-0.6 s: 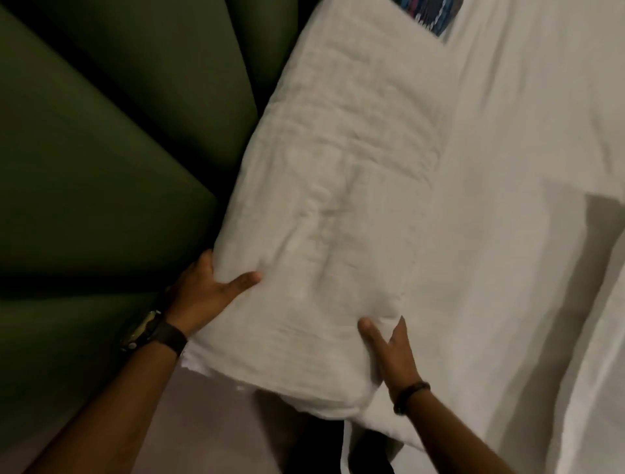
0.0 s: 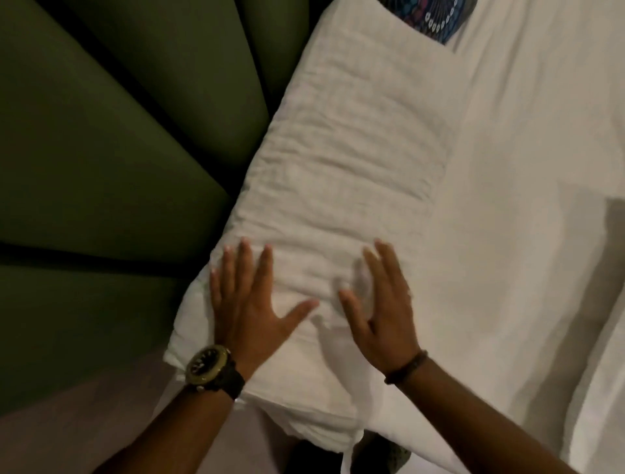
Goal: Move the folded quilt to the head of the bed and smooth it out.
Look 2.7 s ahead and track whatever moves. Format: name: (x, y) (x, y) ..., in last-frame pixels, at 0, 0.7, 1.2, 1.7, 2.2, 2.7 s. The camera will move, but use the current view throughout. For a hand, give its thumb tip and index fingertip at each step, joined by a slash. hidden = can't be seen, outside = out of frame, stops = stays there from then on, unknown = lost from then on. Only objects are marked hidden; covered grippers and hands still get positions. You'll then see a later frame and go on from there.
white pillow: (604, 410) (604, 410) (604, 410) (604, 410) outside outside
left hand: (308, 301)/(260, 249) (313, 302)/(271, 241) (307, 302)/(265, 246) outside/(611, 344) outside outside
right hand: (342, 289)/(364, 248) (312, 128)/(327, 82) (371, 214)/(399, 184) outside outside outside

